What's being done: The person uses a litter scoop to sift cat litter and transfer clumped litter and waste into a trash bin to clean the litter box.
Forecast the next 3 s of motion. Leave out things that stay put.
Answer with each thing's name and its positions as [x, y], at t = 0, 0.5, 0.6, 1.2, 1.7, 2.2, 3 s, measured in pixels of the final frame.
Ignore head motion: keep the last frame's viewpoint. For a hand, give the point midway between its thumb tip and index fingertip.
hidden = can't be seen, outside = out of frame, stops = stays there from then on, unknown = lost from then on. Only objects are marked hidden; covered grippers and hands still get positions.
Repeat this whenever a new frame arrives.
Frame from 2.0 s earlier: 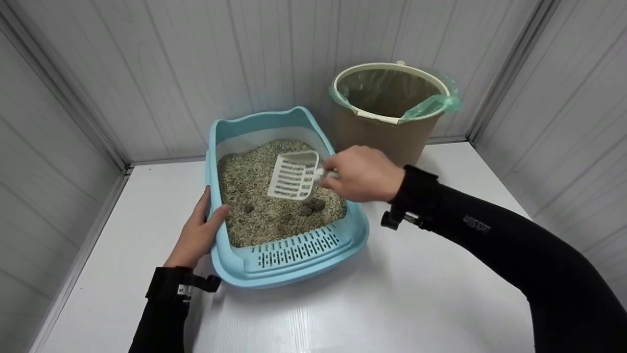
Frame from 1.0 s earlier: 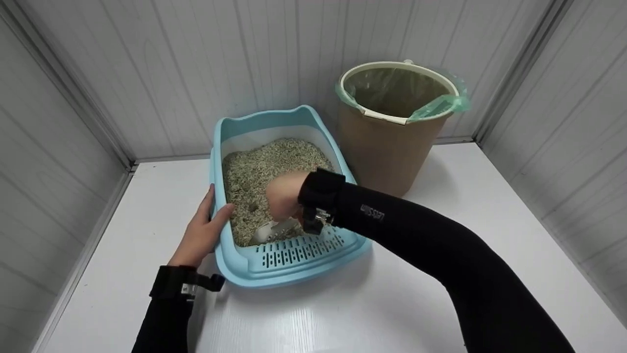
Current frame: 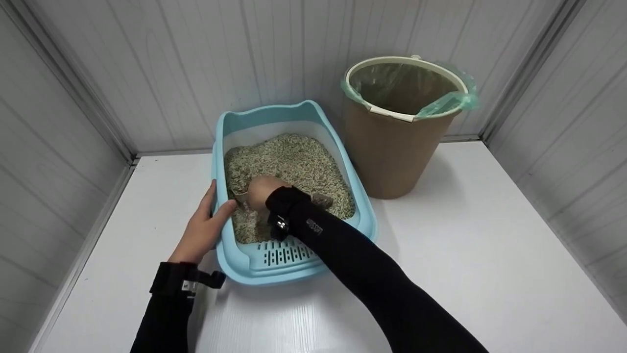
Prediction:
white slotted litter scoop: [245, 199] [241, 179] [241, 177] [242, 162] [247, 155] [251, 150] hidden
right hand: [254, 204] [248, 197] [247, 197] [250, 184] [255, 179] [263, 172] unknown

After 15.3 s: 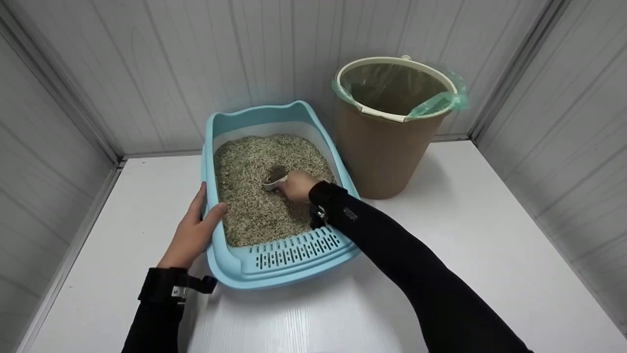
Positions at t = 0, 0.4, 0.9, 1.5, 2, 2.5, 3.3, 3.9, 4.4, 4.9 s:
white slotted litter scoop: [273, 179] [270, 160] [266, 151] [273, 142] [281, 147] [284, 148] stops
cluster of dark litter clumps: [277, 174] [275, 158] [271, 153] [280, 145] [287, 150] [290, 152] [294, 148] [295, 147] [293, 147] [290, 148]
right hand: [283, 187] [281, 176] [279, 168] [288, 162] [296, 165] [299, 169] [303, 168] stops

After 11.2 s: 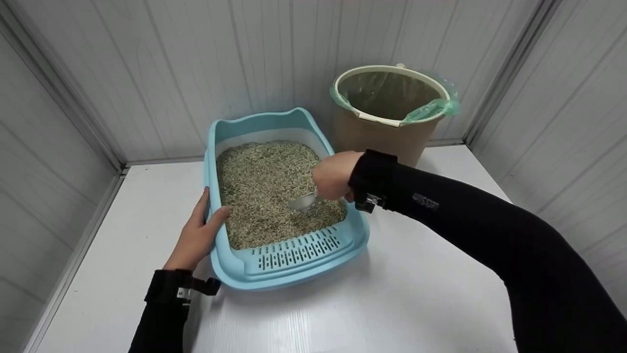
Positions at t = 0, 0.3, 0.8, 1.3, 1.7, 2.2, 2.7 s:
white slotted litter scoop: hidden hidden [302, 206] [297, 170] [295, 165] [292, 154] [288, 148]

